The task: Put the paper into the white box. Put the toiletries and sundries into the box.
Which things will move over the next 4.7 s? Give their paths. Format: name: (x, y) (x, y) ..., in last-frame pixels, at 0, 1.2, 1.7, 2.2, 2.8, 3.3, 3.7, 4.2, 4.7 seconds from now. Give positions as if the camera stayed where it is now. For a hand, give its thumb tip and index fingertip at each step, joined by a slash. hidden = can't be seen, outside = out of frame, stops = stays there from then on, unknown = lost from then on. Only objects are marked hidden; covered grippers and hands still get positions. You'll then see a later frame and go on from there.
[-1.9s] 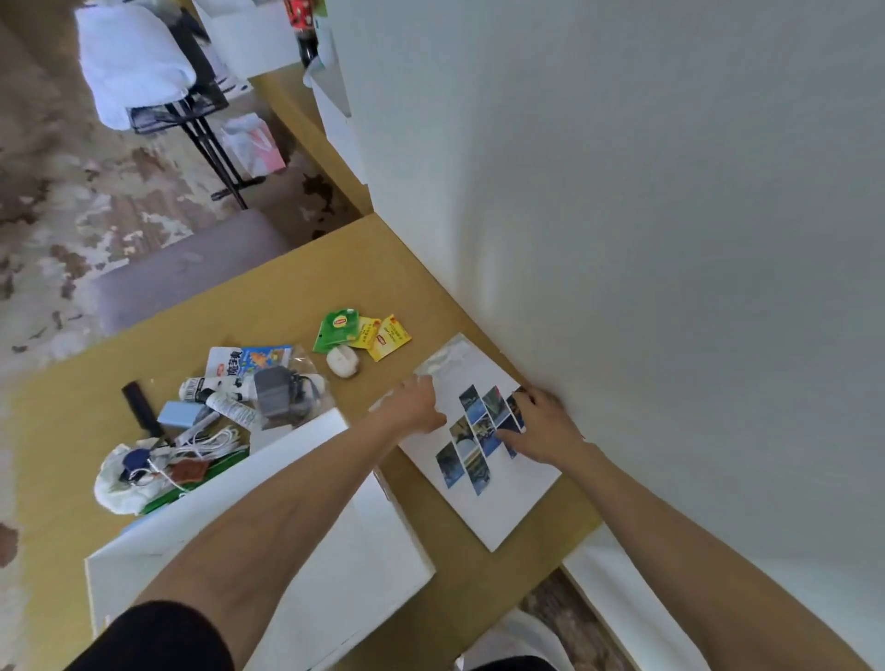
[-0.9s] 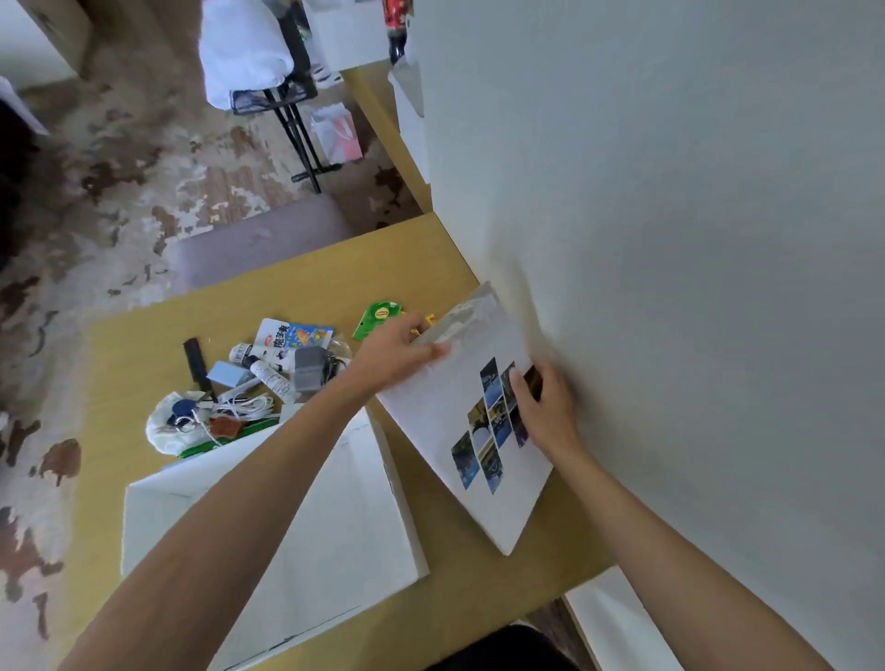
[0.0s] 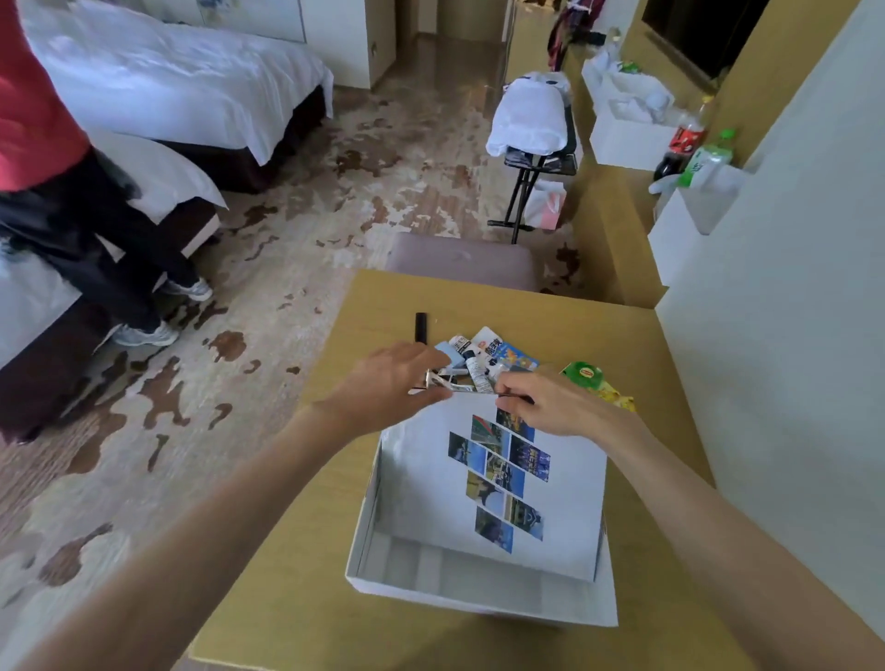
white paper booklet with photo collage: (494, 480) (482, 517) stops
white cloth pouch: (395, 371) (395, 371) (395, 371) (395, 371) (394, 372) (402, 375) (401, 353) (464, 373) (452, 416)
left hand: (448, 388)/(445, 358) (428, 470)/(458, 437) (436, 530)/(461, 471) (419, 392)/(429, 383) (370, 358)/(379, 360) (398, 375)/(397, 372) (364, 341)/(366, 339) (432, 371)/(455, 360) (443, 423)/(440, 400)
right hand: (503, 401)/(511, 408) (505, 487)/(499, 458) (483, 534)/(482, 473) (485, 399)/(477, 387) (413, 361)/(404, 352) (421, 370)/(413, 369) (432, 347)/(430, 343) (491, 365)/(499, 369) (493, 404)/(482, 404)

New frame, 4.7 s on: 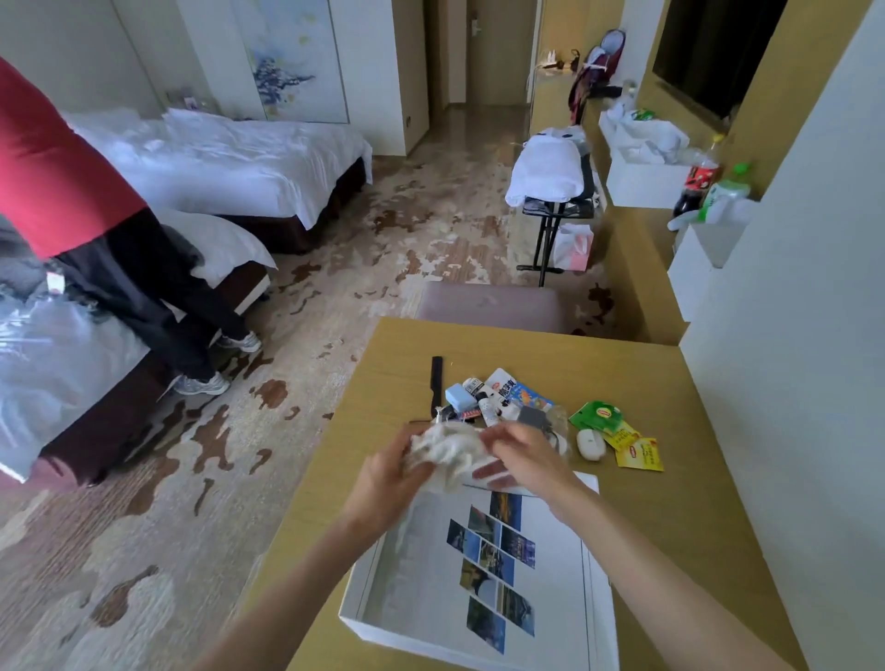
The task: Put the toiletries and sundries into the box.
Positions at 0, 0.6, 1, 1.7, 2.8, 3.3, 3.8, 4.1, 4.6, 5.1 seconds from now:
white cloth pouch: (448, 454) (432, 485) (420, 496) stops
light blue charger: (399, 446) (399, 446) (399, 446) (399, 446) (399, 446) (399, 446) (408, 441) (398, 381) (430, 515) (419, 587)
white charger: (504, 455) (504, 455) (504, 455) (504, 455) (493, 451) (492, 460) (489, 428) (491, 417) (492, 530) (471, 591)
left hand: (434, 461)/(433, 438) (401, 491)/(409, 451) (395, 461)/(407, 438) (393, 442)/(408, 444) (450, 418)/(454, 407) (421, 437)/(423, 420) (411, 453)/(413, 433) (406, 392)/(398, 383) (441, 527)/(422, 504) (417, 594)/(415, 560)
right hand: (487, 442)/(477, 442) (442, 481)/(443, 470) (417, 486)/(423, 473) (446, 485)/(457, 499) (502, 459)/(488, 445) (497, 466)/(496, 454) (488, 438)/(499, 435) (493, 411)/(493, 397) (480, 511)/(479, 497) (452, 609)/(461, 578)

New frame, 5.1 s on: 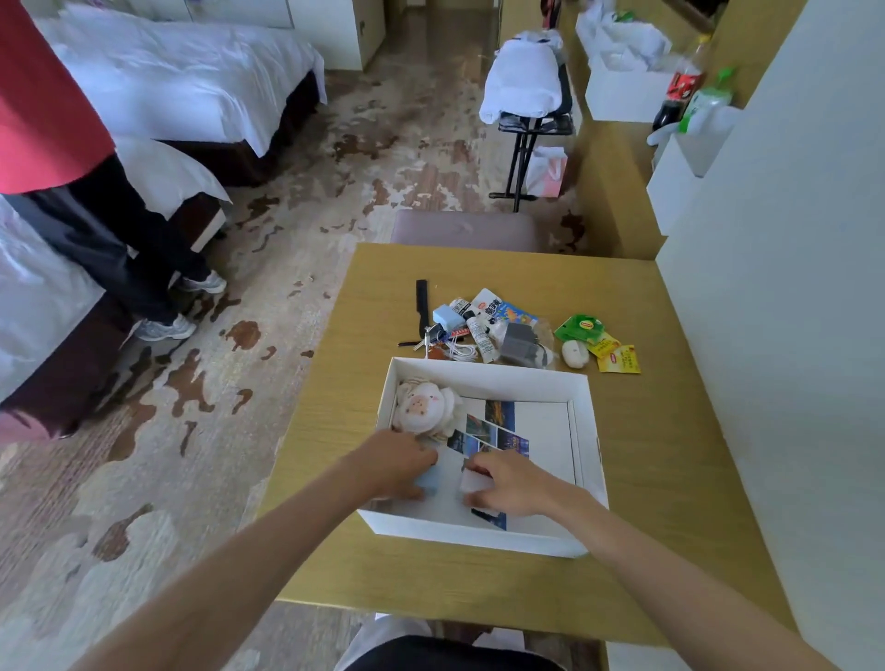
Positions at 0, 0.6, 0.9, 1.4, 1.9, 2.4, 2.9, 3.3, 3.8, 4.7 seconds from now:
light blue charger: (427, 483) (413, 502) (382, 507) (386, 507) (391, 507) stops
white charger: (476, 481) (446, 507) (439, 508) (436, 509) (440, 511) stops
light blue charger: (448, 318) (448, 318) (448, 318) (448, 318) (448, 318) (448, 318) (454, 325) (435, 306) (474, 390) (486, 514)
left hand: (425, 490)/(420, 462) (401, 497)/(413, 483) (395, 504)/(400, 490) (398, 499)/(398, 488) (421, 458)/(425, 458) (413, 320)/(425, 317) (431, 326)/(454, 310) (429, 313)/(433, 293) (466, 402)/(472, 375) (429, 502)/(437, 497)
right hand: (459, 498)/(463, 474) (437, 513)/(434, 490) (442, 516)/(435, 501) (449, 516)/(436, 499) (456, 472)/(443, 466) (494, 341)/(485, 342) (490, 345)/(487, 346) (492, 325)/(485, 328) (470, 397)/(472, 387) (484, 523)/(483, 504)

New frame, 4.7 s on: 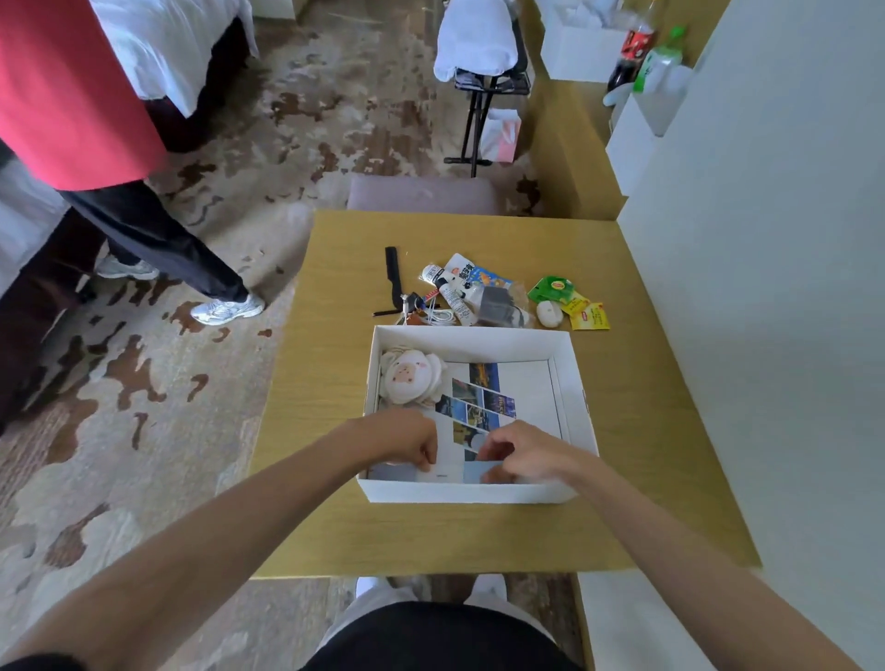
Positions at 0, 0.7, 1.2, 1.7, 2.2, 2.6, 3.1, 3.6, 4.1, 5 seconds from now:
coiled white cable: (438, 315) (438, 315) (438, 315) (436, 314) (433, 312) (457, 292) (501, 268) (512, 264) (499, 271) (457, 375)
thin white cable bundle: (435, 325) (435, 325) (435, 325) (435, 325) (412, 319) (436, 321) (440, 333) (439, 333) (426, 295) (426, 383)
left hand: (424, 467)/(430, 461) (439, 424)/(444, 424) (410, 296)/(421, 297) (396, 322)/(402, 320) (397, 317)/(405, 310) (422, 294)/(432, 293) (432, 322)/(434, 309) (424, 330)/(431, 321) (430, 303)/(428, 289) (424, 394)/(423, 372)
right hand: (481, 480)/(478, 463) (475, 432)/(468, 429) (493, 312)/(483, 312) (451, 321)/(446, 317) (441, 325)/(449, 316) (467, 303)/(481, 301) (497, 287)/(486, 267) (516, 290)/(502, 275) (505, 265)/(498, 285) (472, 373)/(476, 370)

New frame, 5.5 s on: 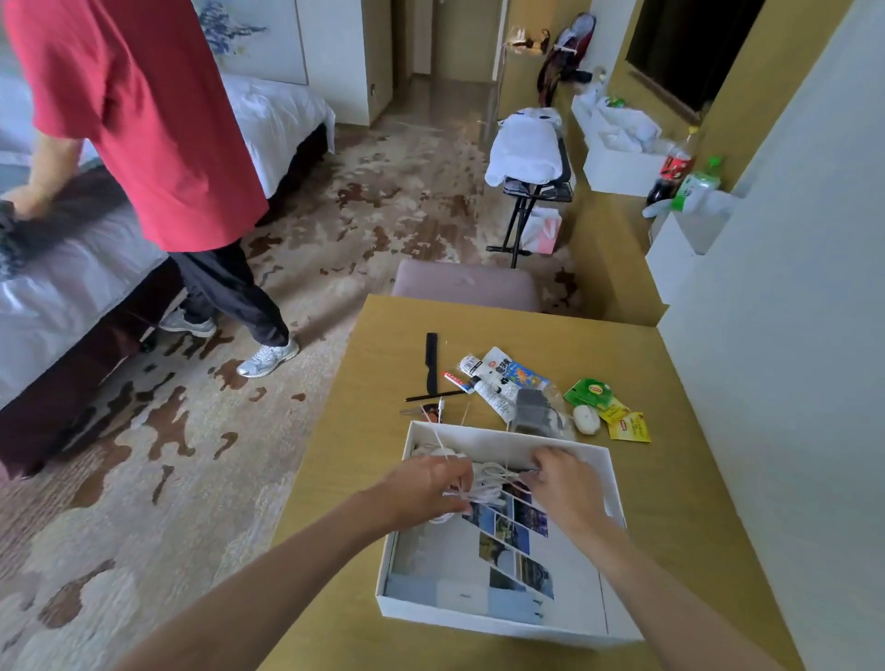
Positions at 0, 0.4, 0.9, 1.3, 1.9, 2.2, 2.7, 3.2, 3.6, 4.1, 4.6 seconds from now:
coiled white cable: (495, 480) (518, 488) (531, 490) (515, 485) (512, 479) (499, 478) stops
thin white cable bundle: (473, 488) (502, 494) (514, 499) (498, 487) (496, 486) (485, 490) stops
coiled white cable: hidden hidden hidden hidden hidden hidden hidden (440, 448) (446, 447) (486, 381) (517, 439)
keys with brown and blue fobs: (430, 412) (430, 412) (430, 412) (430, 412) (430, 412) (430, 412) (430, 412) (430, 417) (430, 412) (414, 386) (439, 398)
left hand: (471, 501)/(465, 482) (496, 500)/(498, 488) (513, 499)/(518, 488) (495, 492)/(517, 454) (487, 487)/(495, 473) (481, 461)/(486, 459) (402, 408)/(413, 405) (426, 431)/(434, 406) (431, 417)/(433, 405) (417, 382)/(413, 377) (442, 375)/(439, 379)
right hand: (524, 472)/(537, 472) (543, 489)/(536, 485) (538, 491)/(536, 485) (520, 500)/(519, 483) (528, 487)/(532, 466) (536, 448)/(535, 431) (495, 419)/(489, 418) (448, 447)/(462, 435) (464, 439)/(470, 441) (491, 395)/(496, 394) (532, 466)/(530, 455)

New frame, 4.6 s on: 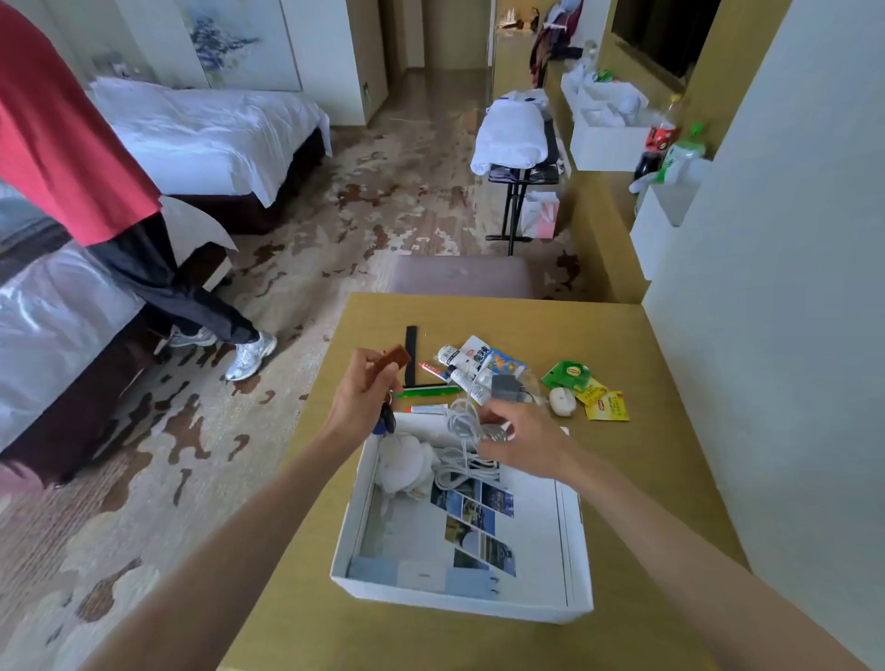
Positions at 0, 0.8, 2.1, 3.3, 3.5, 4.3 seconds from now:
coiled white cable: (466, 422) (459, 478) (473, 484) (455, 474) stops
keys with brown and blue fobs: (389, 387) (430, 445) (425, 529) stops
green pens: (427, 392) (427, 392) (427, 392) (425, 393) (418, 387) (455, 512)
small white tube with orange cap: (427, 410) (427, 410) (427, 410) (419, 411) (426, 398) (475, 481)
left hand: (390, 365)/(386, 368) (431, 450)/(424, 445) (421, 497)/(451, 505) (405, 400)/(408, 391) (401, 388)/(403, 384) (424, 504)/(426, 496)
right hand: (476, 447)/(474, 436) (472, 506)/(471, 492) (488, 474)/(480, 467) (433, 417)/(437, 409) (440, 407)/(443, 406) (483, 502)/(488, 511)

